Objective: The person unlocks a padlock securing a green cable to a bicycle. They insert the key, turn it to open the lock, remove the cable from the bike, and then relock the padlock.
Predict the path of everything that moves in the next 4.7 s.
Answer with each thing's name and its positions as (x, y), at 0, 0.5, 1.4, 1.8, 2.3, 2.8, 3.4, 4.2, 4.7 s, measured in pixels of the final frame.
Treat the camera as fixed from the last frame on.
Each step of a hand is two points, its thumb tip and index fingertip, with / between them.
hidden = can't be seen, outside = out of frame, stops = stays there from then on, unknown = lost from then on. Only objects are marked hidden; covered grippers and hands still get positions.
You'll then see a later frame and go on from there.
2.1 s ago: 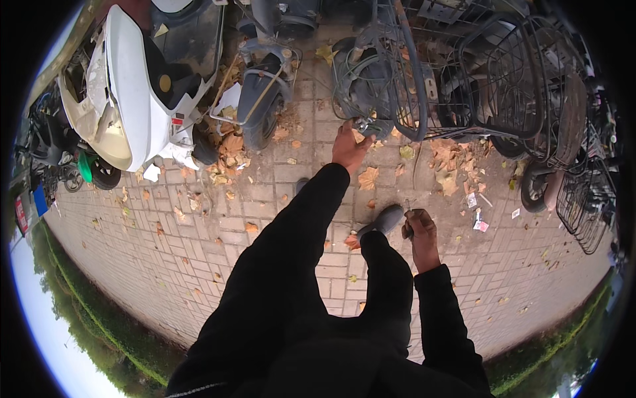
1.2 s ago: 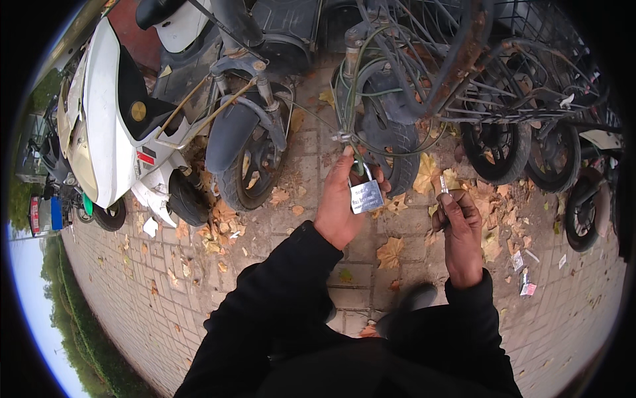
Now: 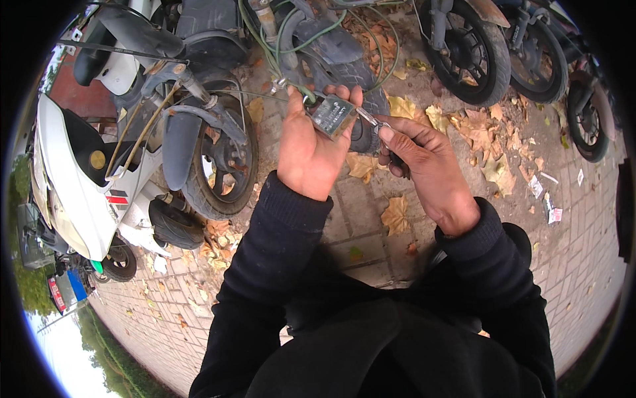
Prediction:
silver padlock: (332, 114) (331, 112) (333, 114) (346, 121) (352, 123) (351, 127) (346, 123) (362, 113) (354, 118)
bunch of keys: (382, 129) (385, 139) (370, 141) (374, 149) (377, 153) (374, 159) (364, 144) (388, 145) (380, 152)
green cable with looped ends: (272, 62) (274, 62) (275, 60) (280, 60) (282, 62) (284, 60) (278, 60) (291, 58) (288, 61)
left hand: (291, 93)/(317, 92) (292, 90)/(316, 89) (289, 88)/(315, 89) (299, 87)/(323, 87) (303, 89)/(329, 89) (303, 88)/(328, 88) (296, 86)/(323, 88) (321, 86)/(340, 78) (318, 91)/(336, 84)
right hand: (384, 130)/(370, 127) (389, 133)/(380, 116) (373, 144)/(372, 145) (374, 143)/(375, 147) (377, 132)/(367, 146) (375, 132)/(358, 157) (364, 142)/(356, 158) (387, 116)/(383, 143) (377, 121)/(372, 149)

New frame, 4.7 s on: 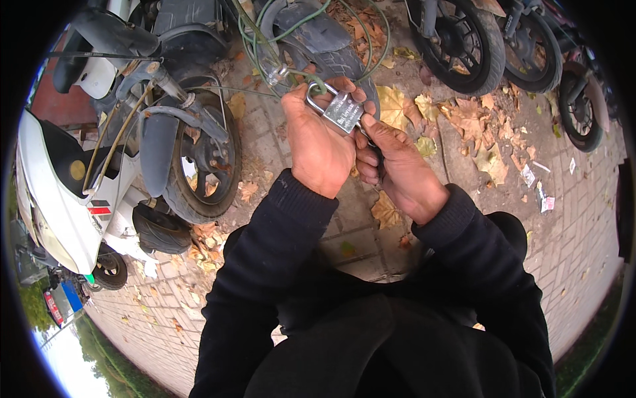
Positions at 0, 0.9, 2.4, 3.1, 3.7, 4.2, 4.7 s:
silver padlock: (342, 111) (330, 113) (340, 108) (327, 106) (325, 105) (321, 109) (306, 102)
bunch of keys: (372, 147) (365, 164) (404, 82) (370, 113) (376, 114) (395, 141) (356, 138)
green cable with looped ends: (268, 52) (263, 56) (289, 55) (281, 56) (279, 57) (247, 53) (229, 52)
left hand: (302, 83)/(321, 74) (287, 82)/(323, 87) (370, 110)/(346, 76) (342, 102)/(329, 76) (340, 98)/(327, 78) (300, 74)/(309, 71) (273, 69)/(296, 69)
right hand: (368, 114)/(363, 145) (356, 127)/(349, 163) (417, 64)/(396, 69) (370, 122)/(369, 92) (376, 123)/(380, 100) (391, 118)/(389, 130) (358, 130)/(359, 142)

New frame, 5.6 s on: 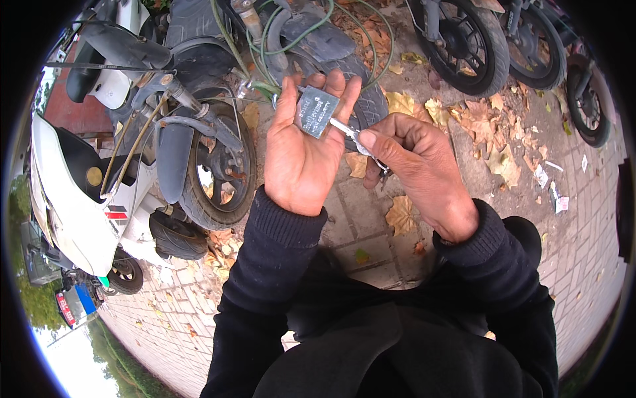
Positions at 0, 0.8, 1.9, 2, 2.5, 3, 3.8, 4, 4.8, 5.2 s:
silver padlock: (315, 111) (312, 112) (338, 122) (339, 123) (343, 125) (342, 122) (340, 136) (335, 148) (358, 158) (362, 150)
bunch of keys: (364, 144) (361, 144) (367, 152) (367, 153) (376, 164) (374, 160) (376, 169) (367, 179) (373, 187) (375, 186)
green cable with looped ends: (240, 64) (241, 65) (256, 67) (256, 67) (260, 65) (259, 67) (260, 81) (268, 82) (292, 77) (305, 72)
left hand: (281, 81)/(303, 81) (280, 83)/(298, 86) (309, 83)/(318, 80) (310, 83)/(317, 78) (314, 84)/(322, 73) (307, 83)/(328, 72) (313, 127)/(298, 105) (307, 147)/(304, 134) (335, 142)/(357, 129) (344, 136)/(365, 128)
right hand: (364, 135)/(366, 149) (362, 136)/(364, 150) (371, 128)/(356, 155) (372, 128)/(356, 155) (373, 128)/(361, 158) (371, 120)/(366, 156) (368, 130)/(367, 163) (363, 142)/(362, 179) (378, 158)/(367, 194) (375, 160)/(359, 172)

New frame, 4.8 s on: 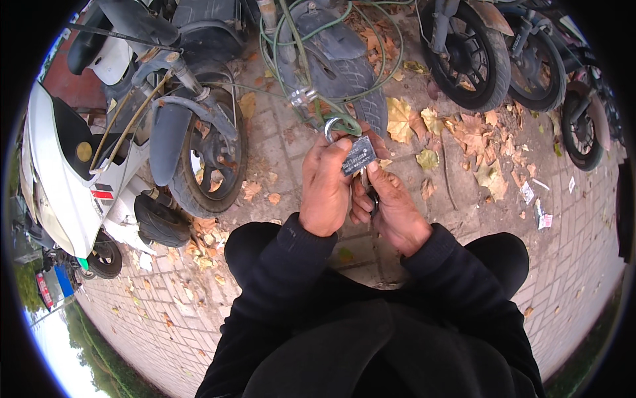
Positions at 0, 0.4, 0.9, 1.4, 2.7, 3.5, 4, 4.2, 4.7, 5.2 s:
silver padlock: (358, 156) (362, 149) (362, 148) (362, 149) (358, 148) (356, 148) (345, 145) (322, 139) (344, 148) (338, 147)
bunch of keys: (369, 186) (370, 186) (369, 176) (366, 176) (369, 187) (375, 186) (362, 176) (384, 176) (406, 110) (387, 122)
green cable with looped ends: (303, 70) (316, 67) (309, 70) (309, 68) (298, 69) (293, 72) (283, 73) (267, 73) (297, 70) (294, 71)
left hand: (339, 138)/(359, 129) (347, 134)/(367, 128) (346, 135)/(361, 125) (344, 135)/(361, 129) (355, 124)/(366, 130) (350, 122)/(362, 128) (334, 119)/(347, 127) (326, 115)/(329, 120) (374, 146)/(369, 137) (372, 146)/(360, 132)
right hand: (376, 159)/(361, 193) (373, 161)/(355, 171) (363, 178)/(375, 173) (359, 179)/(372, 174) (370, 161)/(353, 181) (371, 158)/(357, 177) (363, 172)/(357, 192) (392, 147)/(375, 161) (425, 94)/(396, 83) (399, 109)/(376, 102)

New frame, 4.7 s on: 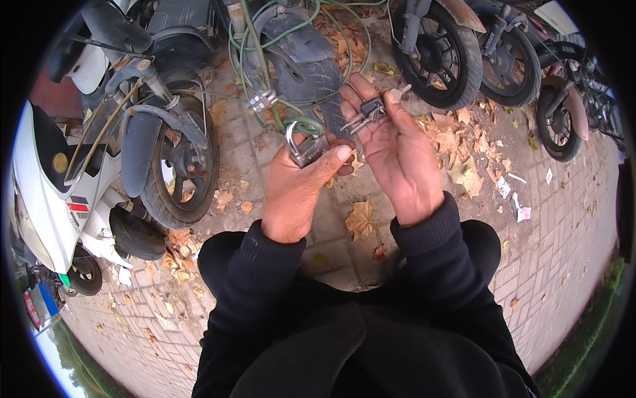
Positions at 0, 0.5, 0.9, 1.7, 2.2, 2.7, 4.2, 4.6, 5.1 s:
silver padlock: (310, 150) (304, 150) (299, 149) (298, 148) (288, 148) (285, 150) (307, 156) (308, 155) (316, 157)
bunch of keys: (373, 109) (353, 123) (346, 139) (333, 180) (325, 183) (323, 183) (323, 181) (322, 178) (330, 184)
green cable with looped ends: (261, 74) (259, 75) (256, 76) (235, 77) (224, 74) (223, 74) (235, 77) (235, 77) (240, 79)
left hand: (340, 147)/(335, 138) (338, 147)/(326, 134) (329, 147)/(319, 135) (269, 117)/(310, 128) (253, 119)/(298, 128) (243, 123)/(291, 126) (284, 126)/(317, 137) (285, 126)/(315, 135) (304, 129)/(323, 136)
right hand: (392, 92)/(362, 83) (366, 109)/(343, 103) (357, 123)/(369, 104) (338, 181)/(337, 191) (330, 183)/(328, 192) (328, 184)/(326, 194) (329, 177)/(320, 183) (330, 170)/(311, 177) (339, 162)/(320, 187)

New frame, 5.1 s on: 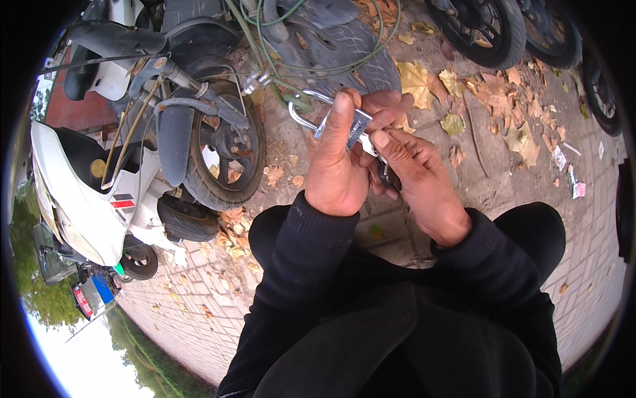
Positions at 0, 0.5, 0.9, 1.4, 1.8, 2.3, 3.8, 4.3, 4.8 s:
silver padlock: (355, 126) (365, 124) (350, 123) (377, 123) (391, 122) (388, 111) (490, 157) (451, 195) (447, 203)
bunch of keys: (376, 155) (390, 159) (397, 159) (410, 163) (414, 160) hidden hidden hidden hidden
green cable with looped ends: (254, 55) (264, 53) (271, 49) (292, 42) (286, 45) (279, 42) (262, 47) (165, 60) (224, 53)
left hand: (337, 97)/(361, 103) (348, 96)/(373, 102) (364, 119)/(379, 120) (411, 123)/(412, 116) (417, 127)/(423, 107) (315, 105)/(345, 106) (282, 107)/(275, 88) (147, 156)/(179, 117) (238, 139)/(240, 90)
right hand: (383, 130)/(365, 159) (391, 124)/(378, 154) (396, 130)/(394, 164) (411, 134)/(402, 158) (440, 116)/(398, 107) (388, 120)/(382, 109) (488, 159)/(488, 160) (453, 198)/(452, 198) (451, 204)/(451, 204)

